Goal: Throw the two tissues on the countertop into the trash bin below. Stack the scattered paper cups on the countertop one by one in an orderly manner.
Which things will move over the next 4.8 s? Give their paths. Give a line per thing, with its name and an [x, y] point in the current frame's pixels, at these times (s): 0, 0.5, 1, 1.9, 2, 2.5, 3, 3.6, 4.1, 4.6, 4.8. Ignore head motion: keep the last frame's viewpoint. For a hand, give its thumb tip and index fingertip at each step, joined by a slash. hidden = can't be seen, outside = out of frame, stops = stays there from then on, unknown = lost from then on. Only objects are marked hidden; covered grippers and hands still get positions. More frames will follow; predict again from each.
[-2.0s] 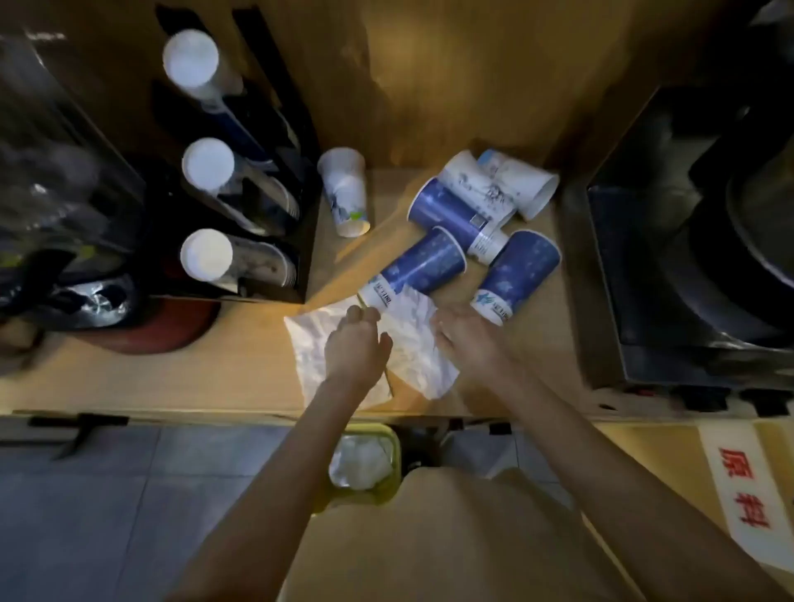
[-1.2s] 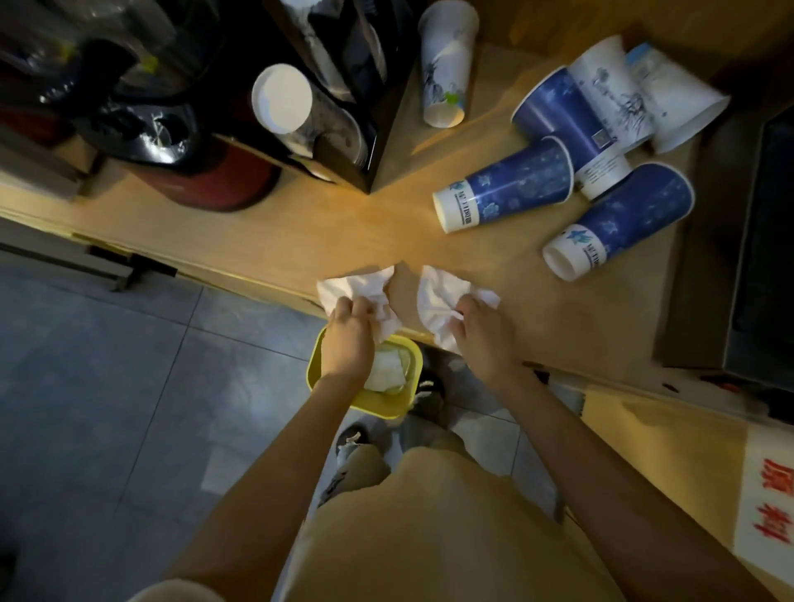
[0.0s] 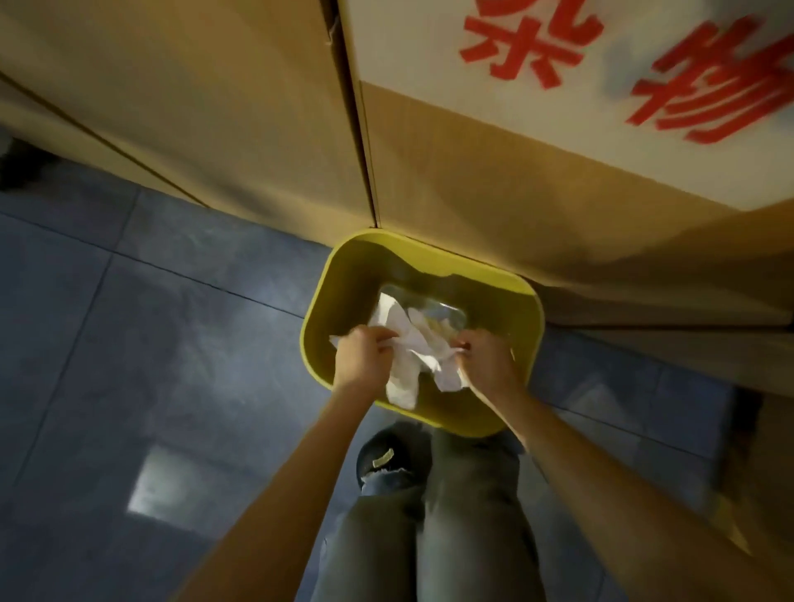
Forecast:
white tissue: [397, 348] [421, 332] [421, 332] [421, 332] [421, 332] [421, 332] [421, 332] hidden hidden hidden hidden
left hand: [382, 340]/[390, 330] [404, 342]/[407, 343] unknown
right hand: [460, 350]/[451, 349] [474, 342]/[464, 331] unknown

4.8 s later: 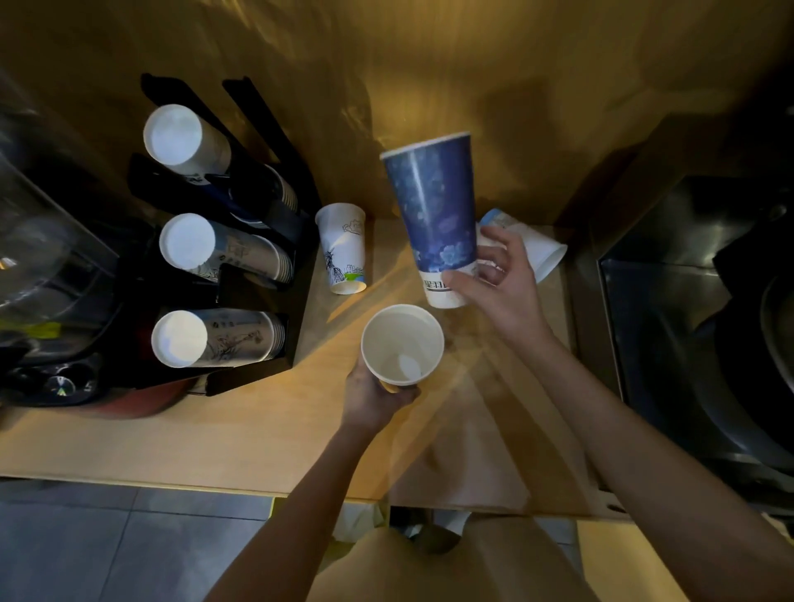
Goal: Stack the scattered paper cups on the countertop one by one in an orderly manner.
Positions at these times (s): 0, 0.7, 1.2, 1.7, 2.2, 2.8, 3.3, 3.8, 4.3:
blue paper cup: [398, 375] [398, 371] [379, 358] [340, 328] [337, 323] [334, 317] stops
blue paper cup: [435, 220] [402, 339] [383, 324] [333, 299] [327, 304] stops
white printed paper cup: [477, 255] [477, 255] [477, 255] [477, 255] [477, 255] [456, 306] [472, 308] [415, 278] [430, 287]
white printed paper cup: [531, 245] [531, 245] [531, 245] [531, 245] [531, 245] [503, 247] [524, 246] [524, 257] [535, 253]
left hand: [412, 398]/[384, 358] [420, 395]/[382, 347] [406, 378]/[362, 317] [351, 343]/[292, 286] [390, 301]/[367, 255] [427, 305]/[440, 259] [456, 325]/[463, 258] [441, 301]/[466, 261] [488, 326]/[497, 259]
right hand: [440, 278]/[478, 231] [385, 382]/[416, 284] [366, 365]/[387, 281] [321, 335]/[342, 255] [406, 254]/[414, 258] [495, 286]/[545, 238] [515, 255]/[576, 220] [496, 272]/[548, 220] [505, 270]/[551, 216]

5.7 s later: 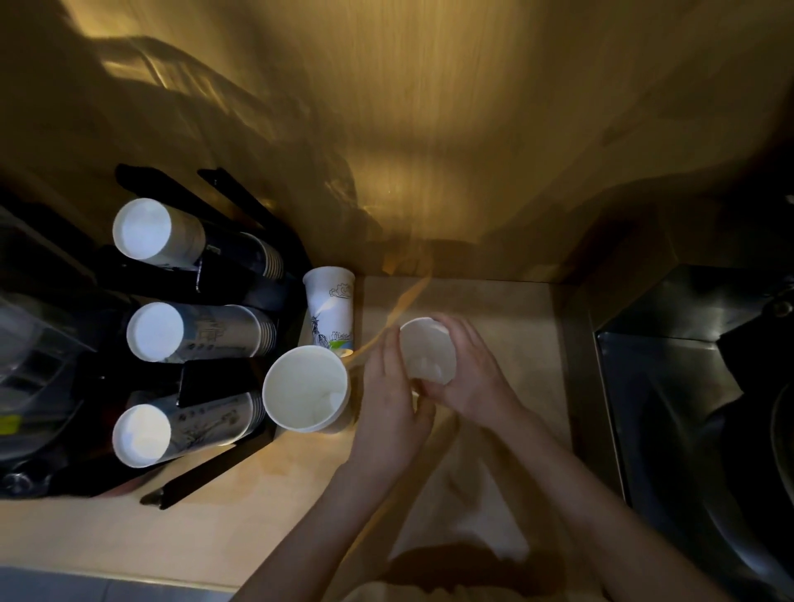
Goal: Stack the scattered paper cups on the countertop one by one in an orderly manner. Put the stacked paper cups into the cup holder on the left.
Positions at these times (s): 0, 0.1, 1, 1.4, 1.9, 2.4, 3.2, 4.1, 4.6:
white printed paper cup: [422, 375] hidden hidden hidden hidden hidden hidden [311, 358] outside
white printed paper cup: [427, 350] [426, 341] [410, 330] [422, 338] hidden hidden hidden hidden hidden
white printed paper cup: [330, 309] [330, 309] [334, 312] [362, 263] [427, 289] [424, 328] [502, 360] [292, 449] hidden
left hand: [428, 397]/[397, 328] [416, 358]/[403, 291] [351, 301]/[302, 273] [374, 283]/[337, 194] [457, 343]/[391, 244] [434, 364]/[393, 289] [516, 392]/[470, 322] [247, 389]/[347, 416] outside/[16, 418]
right hand: [408, 384]/[428, 313] [403, 374]/[429, 305] [389, 358]/[425, 294] [402, 370]/[436, 306] [404, 384]/[425, 320] [418, 381]/[433, 328] [480, 399]/[522, 342] [320, 434]/[283, 386] outside/[57, 402]

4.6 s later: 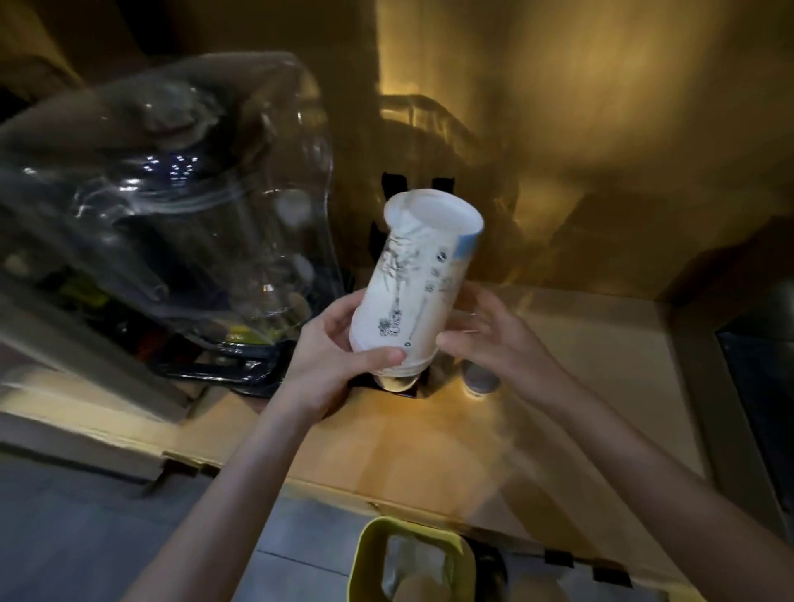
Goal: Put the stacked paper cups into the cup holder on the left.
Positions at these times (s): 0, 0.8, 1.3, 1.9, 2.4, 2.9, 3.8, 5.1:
blue paper cup: [480, 376] [480, 376] [480, 376] [480, 376] [490, 370] [489, 335] [435, 133] [411, 205]
blue paper cup: [495, 337] [495, 337] [495, 337] [495, 337] [498, 335] [500, 316] [423, 203] hidden
white printed paper cup: [414, 281] [368, 351] [389, 349] [399, 357] [390, 353] stops
left hand: [405, 365]/[388, 299] [376, 380]/[352, 315] [394, 366]/[377, 321] [414, 362]/[392, 313] [507, 371]/[479, 290] [516, 353]/[482, 286] [458, 174]/[401, 112] [437, 202]/[408, 170]
right hand: [438, 346]/[438, 282] [370, 389]/[390, 324] [389, 375]/[400, 338] [420, 363]/[427, 355] [519, 341]/[526, 317] [533, 302]/[519, 329] [426, 199]/[449, 145] [431, 217]/[430, 192]

